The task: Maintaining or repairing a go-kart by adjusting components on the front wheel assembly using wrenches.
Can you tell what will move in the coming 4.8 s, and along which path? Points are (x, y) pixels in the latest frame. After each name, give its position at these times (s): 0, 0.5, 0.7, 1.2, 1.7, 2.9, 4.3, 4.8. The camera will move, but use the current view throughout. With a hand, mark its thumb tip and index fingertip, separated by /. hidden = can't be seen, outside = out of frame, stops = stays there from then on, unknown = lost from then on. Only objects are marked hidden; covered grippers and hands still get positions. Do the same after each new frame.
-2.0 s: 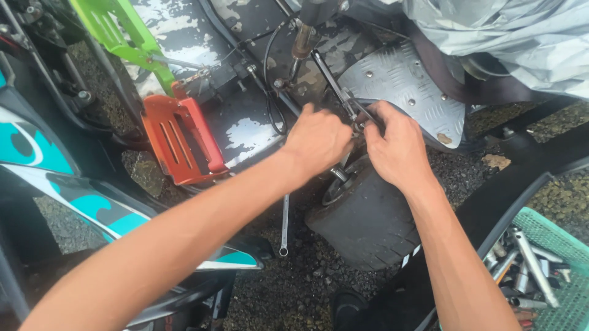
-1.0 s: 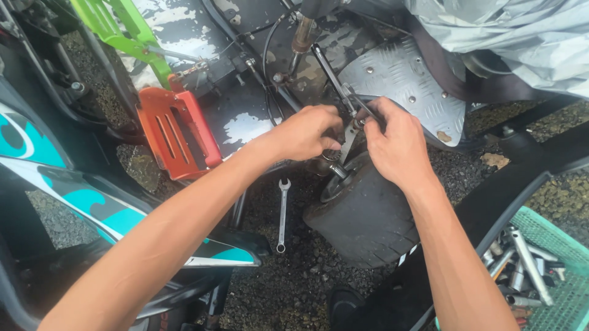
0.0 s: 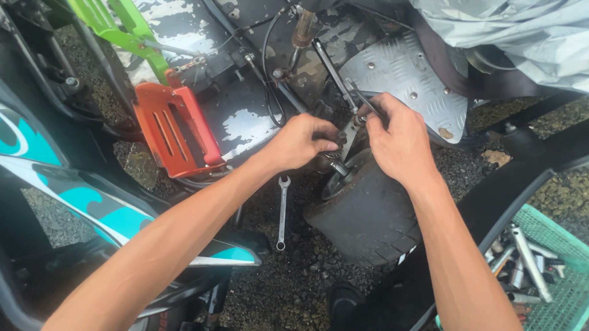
dark steel open-end wrench: (368, 103) (365, 104) (366, 105) (368, 106) (368, 104) (335, 133) stops
left hand: (337, 149)/(339, 135) (339, 148)/(337, 135) (339, 151)/(335, 141) (343, 154)/(339, 143) (342, 153)/(334, 140) (337, 153)/(337, 146) (344, 157)/(347, 144) (344, 154)/(348, 145)
right hand: (372, 115)/(366, 111) (372, 117)/(365, 111) (371, 118)/(365, 112) (373, 117)/(366, 111) (373, 115)/(366, 110) (336, 144)/(349, 133) (346, 143)/(348, 134) (345, 146)/(346, 133)

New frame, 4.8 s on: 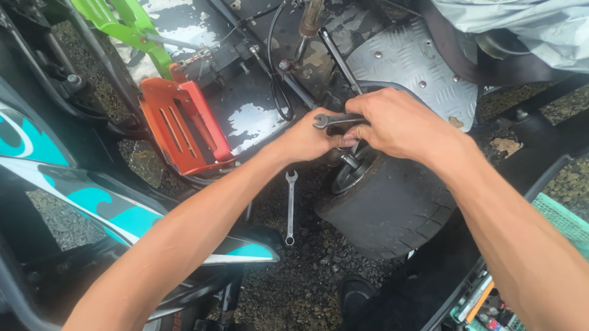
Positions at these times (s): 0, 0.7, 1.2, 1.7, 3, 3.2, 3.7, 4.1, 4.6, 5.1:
dark steel open-end wrench: (342, 120) (354, 109) (347, 104) (332, 108) (350, 131) (376, 160) (447, 121) (356, 98) hidden hidden
left hand: (354, 143)/(357, 133) (347, 102)/(353, 88) (338, 124)/(342, 90) (309, 105)/(326, 95) (332, 154)/(339, 127) (361, 223)/(371, 198) (439, 122)/(451, 99) (369, 57)/(364, 33) (427, 187)/(428, 160) (374, 76)/(362, 69)
right hand: (355, 134)/(356, 121) (362, 125)/(360, 97) (380, 115)/(365, 100) (384, 108)/(362, 101) (374, 122)/(360, 114) (385, 128)/(359, 118) (430, 117)/(415, 93) (422, 115)/(400, 96) (429, 114)/(409, 84) (439, 103)/(424, 84)

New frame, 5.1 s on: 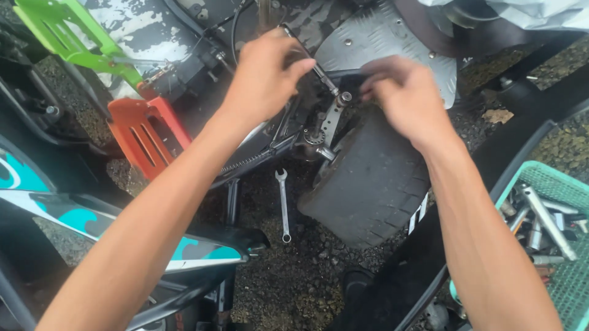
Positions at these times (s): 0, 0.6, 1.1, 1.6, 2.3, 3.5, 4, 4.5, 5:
dark steel open-end wrench: hidden (299, 100) (299, 119) (297, 118) (301, 115) (296, 116) (297, 109) (305, 99) (314, 88)
left hand: (311, 67)/(302, 62) (290, 105)/(290, 89) (315, 132)/(313, 121) (320, 132)/(315, 121) (322, 132)/(314, 118) (318, 131)/(318, 117) (318, 129)/(315, 117) (316, 130)/(318, 121) (316, 132)/(313, 109)
right hand: (382, 83)/(367, 68) (317, 117)/(326, 114) (309, 121)/(326, 114) (310, 121)/(326, 112) (315, 120)/(333, 111) (309, 119)/(326, 108) (310, 118)/(317, 104) (318, 116)/(314, 108) (315, 98)/(313, 83)

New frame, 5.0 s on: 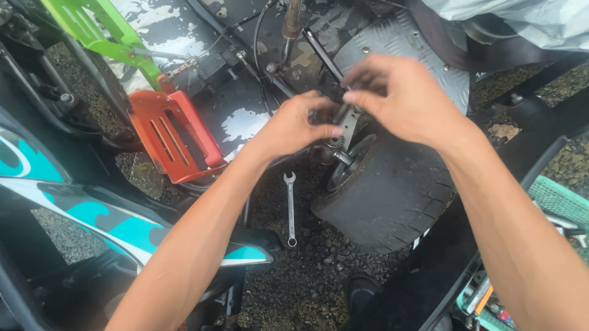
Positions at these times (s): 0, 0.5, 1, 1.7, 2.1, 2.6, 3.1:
dark steel open-end wrench: (350, 94) (393, 88) (391, 96) hidden hidden hidden hidden
go-kart front wheel with black tire: (385, 191) (390, 189) (389, 187) (369, 195) stops
left hand: (341, 138)/(339, 114) (343, 150)/(336, 124) (342, 149)/(335, 121) (334, 105)/(328, 93) (388, 279)/(391, 267) (320, 287)/(315, 272) (316, 293)/(308, 266)
right hand: (349, 104)/(348, 89) (406, 76)/(405, 64) (407, 85)/(405, 72) (362, 254)/(359, 233) (318, 289)/(310, 277) (389, 207)/(383, 187) (333, 150)/(335, 128)

